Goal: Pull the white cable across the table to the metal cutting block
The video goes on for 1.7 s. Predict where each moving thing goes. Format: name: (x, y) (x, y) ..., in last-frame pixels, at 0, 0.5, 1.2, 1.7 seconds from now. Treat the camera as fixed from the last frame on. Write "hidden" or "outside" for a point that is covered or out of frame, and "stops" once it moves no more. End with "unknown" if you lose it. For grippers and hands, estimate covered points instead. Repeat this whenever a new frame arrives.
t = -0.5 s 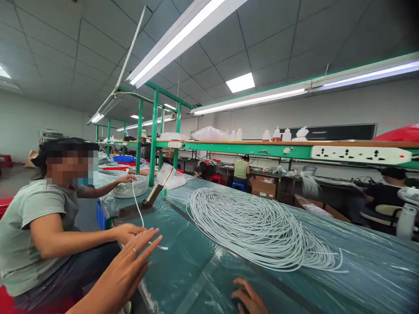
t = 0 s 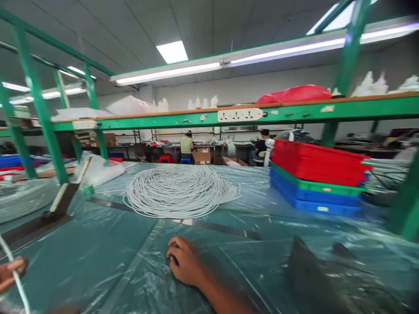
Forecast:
single white cable: (97, 240) (195, 235) (204, 268) (204, 267)

